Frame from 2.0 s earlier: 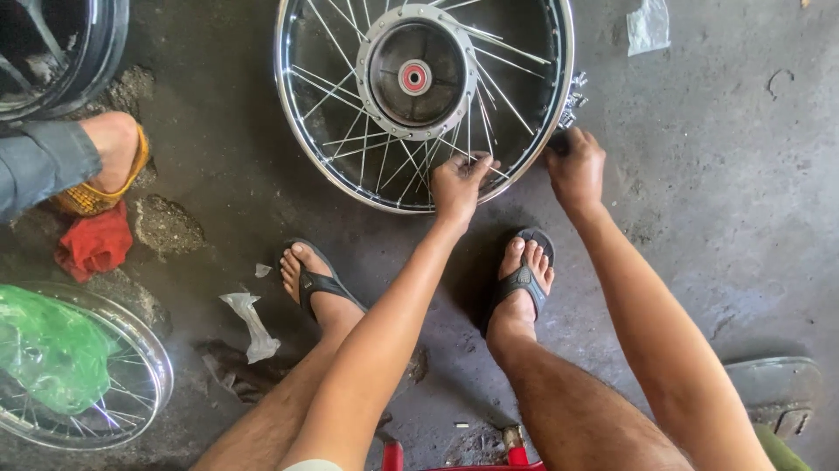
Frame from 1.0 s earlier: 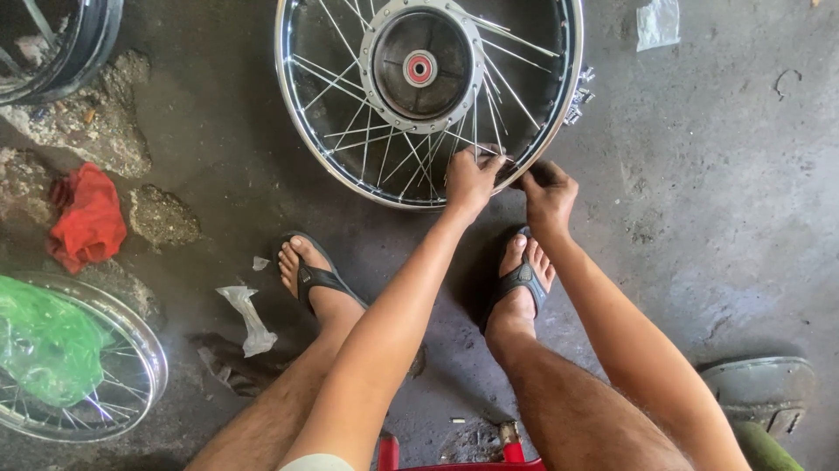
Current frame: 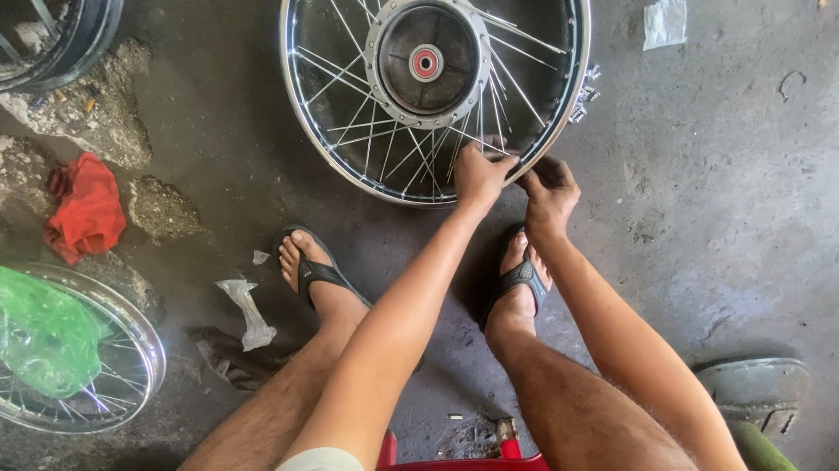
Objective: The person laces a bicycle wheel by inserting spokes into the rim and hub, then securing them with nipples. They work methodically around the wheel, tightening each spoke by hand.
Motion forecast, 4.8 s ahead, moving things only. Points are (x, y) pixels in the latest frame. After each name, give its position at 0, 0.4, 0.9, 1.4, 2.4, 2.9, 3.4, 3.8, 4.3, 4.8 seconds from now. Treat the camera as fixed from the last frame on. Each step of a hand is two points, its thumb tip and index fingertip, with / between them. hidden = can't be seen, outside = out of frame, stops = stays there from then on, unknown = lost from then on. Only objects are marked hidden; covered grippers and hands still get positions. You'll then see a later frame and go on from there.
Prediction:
left hand: (517, 158)/(508, 147) (517, 154)/(497, 146) (518, 155)/(494, 138) (520, 155)/(490, 140) (518, 146)/(490, 138) (489, 159)/(498, 155) (494, 164)/(492, 168) (497, 165)/(491, 173) stops
right hand: (516, 163)/(532, 157) (521, 161)/(537, 155) (533, 157)/(545, 152) (577, 119)/(595, 120) (526, 186)/(538, 188) (486, 191)/(492, 185) (480, 186)/(488, 181) (482, 188)/(494, 184) (485, 186)/(497, 182) (493, 191)/(504, 187)

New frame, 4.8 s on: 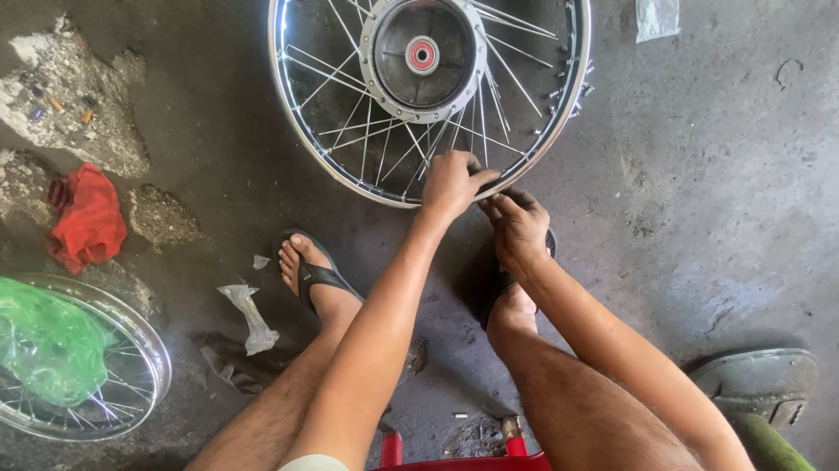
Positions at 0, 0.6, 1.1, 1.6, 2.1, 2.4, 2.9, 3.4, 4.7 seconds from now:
chrome spoked wheel with red-bearing hub: (426, 55) (427, 54) (425, 54) (426, 53) (423, 56) (420, 59) (409, 47) (413, 47) (416, 39)
left hand: (495, 170)/(486, 172) (500, 167)/(484, 170) (503, 169)/(485, 168) (505, 166)/(482, 169) (488, 174)/(477, 173) (453, 184)/(448, 177) (427, 146)/(402, 133) (425, 147)/(396, 131) (404, 162)/(413, 164)
right hand: (489, 190)/(500, 186) (492, 192)/(503, 187) (493, 191)/(502, 185) (494, 191)/(502, 185) (488, 192)/(497, 186) (459, 203)/(460, 198) (416, 211)/(419, 205) (454, 180)/(461, 184) (459, 184)/(466, 187)

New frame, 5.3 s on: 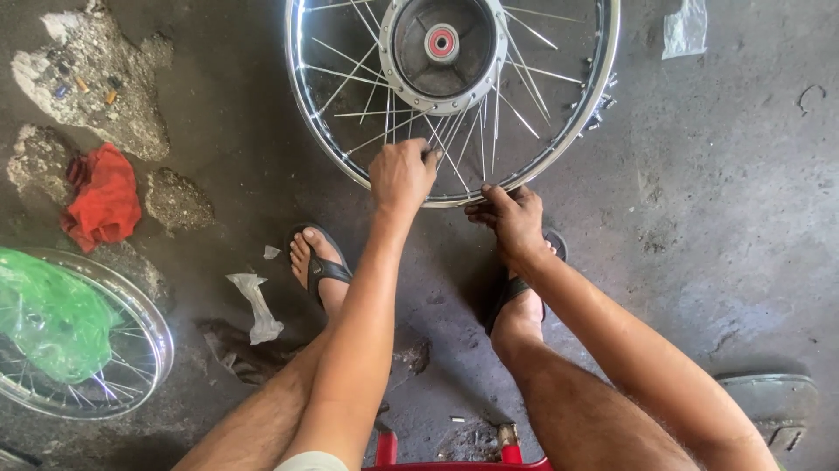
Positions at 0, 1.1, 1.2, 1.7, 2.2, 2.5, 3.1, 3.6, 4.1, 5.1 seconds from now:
left hand: (433, 157)/(433, 153) (460, 163)/(453, 161) (463, 162)/(455, 163) (451, 153)/(433, 144) (515, 141)/(470, 136) (513, 127)/(489, 129) (505, 150)/(490, 146) (521, 149)/(509, 152) (528, 140)/(517, 148) (532, 140)/(519, 144)
right hand: (484, 187)/(488, 191) (481, 187)/(484, 190) (481, 187)/(484, 190) (478, 187)/(481, 193) (492, 193)/(489, 199) (490, 199)/(487, 201) (523, 197)/(522, 199) (564, 153)/(576, 149) (561, 152)/(570, 152) (550, 154)/(555, 159)

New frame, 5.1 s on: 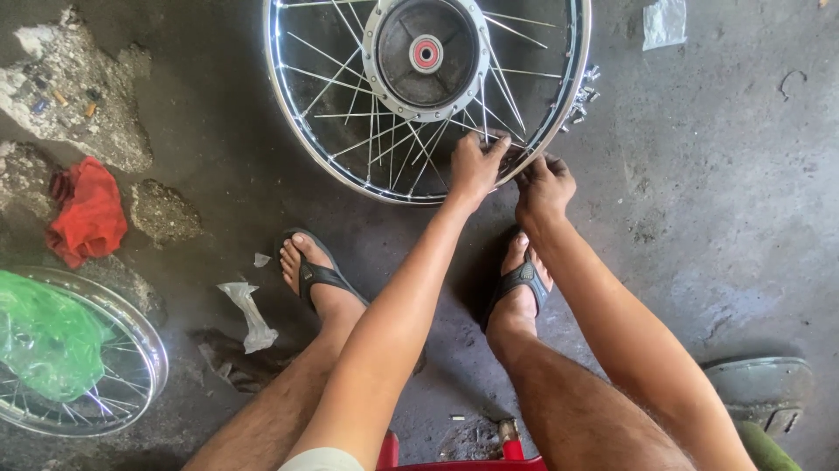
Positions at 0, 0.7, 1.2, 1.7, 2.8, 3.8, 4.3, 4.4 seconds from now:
left hand: (513, 137)/(501, 141) (526, 147)/(512, 134) (519, 140)/(492, 130) (521, 141)/(488, 126) (498, 151)/(499, 152) (493, 155)/(489, 159) (494, 171)/(489, 159) (493, 172)/(489, 160)
right hand: (533, 149)/(539, 155) (530, 154)/(534, 152) (528, 152)/(532, 152) (536, 150)/(537, 154) (505, 182)/(509, 178) (490, 181)/(498, 183) (493, 188)/(494, 188) (493, 189)/(494, 188)

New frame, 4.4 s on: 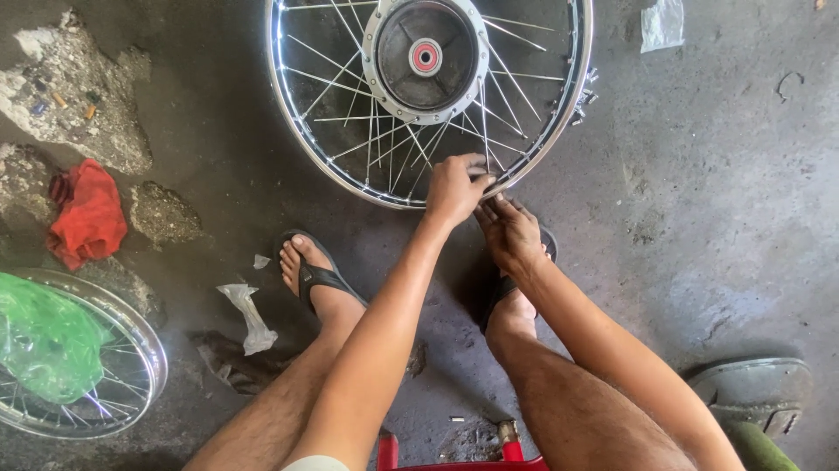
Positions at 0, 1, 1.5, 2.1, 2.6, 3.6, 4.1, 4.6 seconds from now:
left hand: (494, 174)/(490, 162) (489, 177)/(479, 160) (489, 177)/(474, 175) (486, 177)/(471, 177) (476, 185)/(472, 182) (467, 143)/(460, 139) (473, 142)/(466, 156) (490, 155)/(486, 157)
right hand: (494, 191)/(495, 191) (486, 197)/(486, 197) (484, 195)/(483, 194) (484, 194)/(484, 190) (508, 190)/(510, 183) (486, 159)/(485, 152) (500, 169)/(504, 166) (506, 172)/(514, 173)

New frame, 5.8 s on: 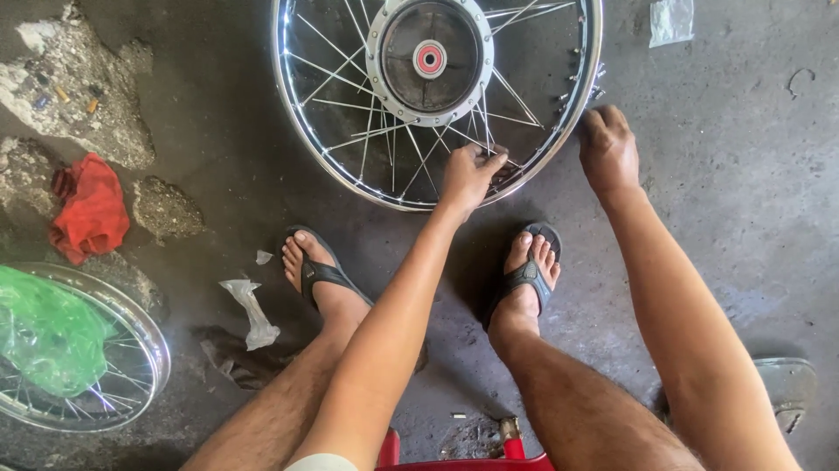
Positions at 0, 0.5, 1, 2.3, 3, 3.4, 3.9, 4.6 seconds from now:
left hand: (512, 156)/(503, 155) (510, 161)/(509, 152) (512, 160)/(509, 152) (530, 157)/(499, 145) (529, 146)/(491, 138) (536, 146)/(500, 140) (506, 152)/(507, 147) (500, 161)/(499, 158)
right hand: (584, 125)/(583, 124) (529, 180)/(537, 179) (518, 173)/(532, 173) (541, 162)/(534, 167) (587, 131)/(602, 124) (586, 122)/(591, 117) (581, 125)/(591, 117) (506, 188)/(512, 188)

